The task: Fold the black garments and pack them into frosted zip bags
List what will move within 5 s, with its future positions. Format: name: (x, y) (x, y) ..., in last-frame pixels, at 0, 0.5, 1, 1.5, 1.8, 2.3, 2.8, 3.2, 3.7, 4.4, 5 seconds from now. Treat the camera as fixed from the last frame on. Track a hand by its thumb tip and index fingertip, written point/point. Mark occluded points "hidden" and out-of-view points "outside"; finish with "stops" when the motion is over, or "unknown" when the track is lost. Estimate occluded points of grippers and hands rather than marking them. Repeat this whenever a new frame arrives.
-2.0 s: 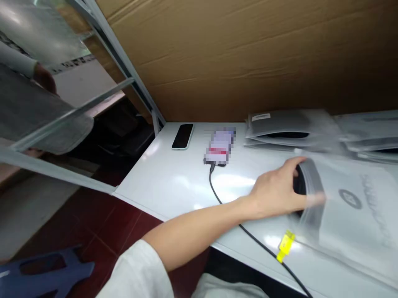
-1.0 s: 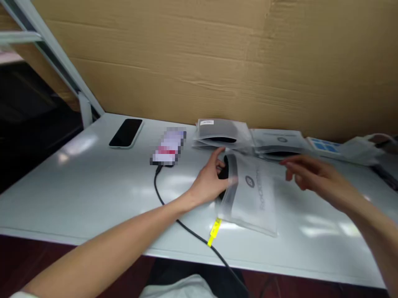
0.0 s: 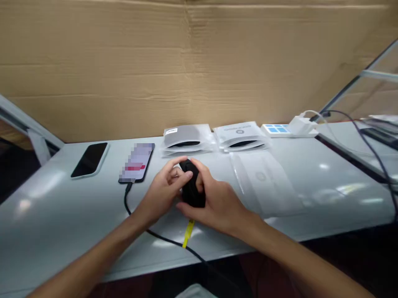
black garment: (192, 184) (209, 198) (201, 190) (205, 190) (204, 184) (202, 183) (192, 199) (195, 188) (197, 191) (197, 182) (207, 180)
left hand: (193, 171)/(188, 159) (191, 185)/(190, 178) (179, 207)/(184, 188) (171, 206)/(175, 190) (162, 199)/(167, 189) (151, 202)/(159, 202) (158, 194)/(161, 188) (160, 148)/(158, 157) unknown
right hand: (185, 203)/(191, 160) (234, 185)/(233, 164) (234, 183)/(229, 171) (249, 173)/(241, 165) (259, 168)/(254, 155) (223, 201)/(217, 187) (245, 182)/(242, 180) (242, 147)/(240, 151) (251, 190)/(248, 185) (234, 168)/(231, 156) (256, 164)/(257, 149)

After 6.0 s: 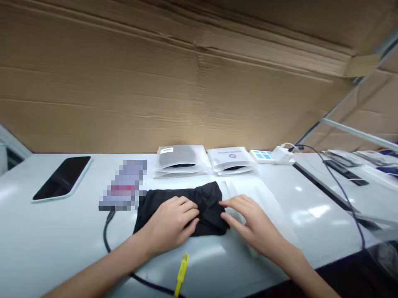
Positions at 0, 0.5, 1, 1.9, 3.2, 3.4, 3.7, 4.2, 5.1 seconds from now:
black garment: (190, 207) (184, 206) (193, 211) (193, 211) (180, 213) (183, 210) (179, 210) (164, 218) (165, 257)
frosted zip bag with logo: (261, 211) (261, 211) (261, 211) (261, 211) (261, 211) (261, 211) (261, 211) (261, 211) (207, 209)
left hand: (196, 217)/(200, 216) (198, 225)/(204, 214) (177, 219)/(181, 212) (164, 198)/(161, 204) (172, 205)/(157, 201) (172, 205)/(155, 206) (168, 205)/(155, 201) (162, 200)/(166, 198) (174, 240)/(190, 209)
right hand: (225, 211)/(219, 206) (217, 202)/(219, 180) (221, 206)/(223, 193) (230, 202)/(229, 191) (196, 207)/(201, 191) (194, 202)/(189, 208) (186, 208)/(180, 197) (232, 196)/(240, 180) (205, 225)/(206, 211)

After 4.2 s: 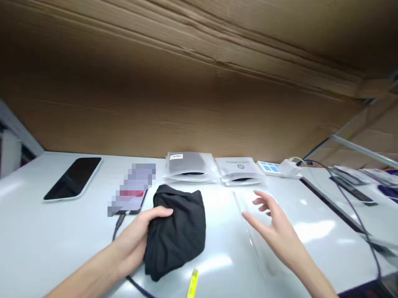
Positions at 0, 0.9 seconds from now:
black garment: (177, 230) (180, 275)
frosted zip bag with logo: (269, 228) (222, 223)
left hand: (175, 210)/(178, 208) (192, 258)/(203, 223)
right hand: (245, 211)/(251, 193) (221, 241)/(220, 226)

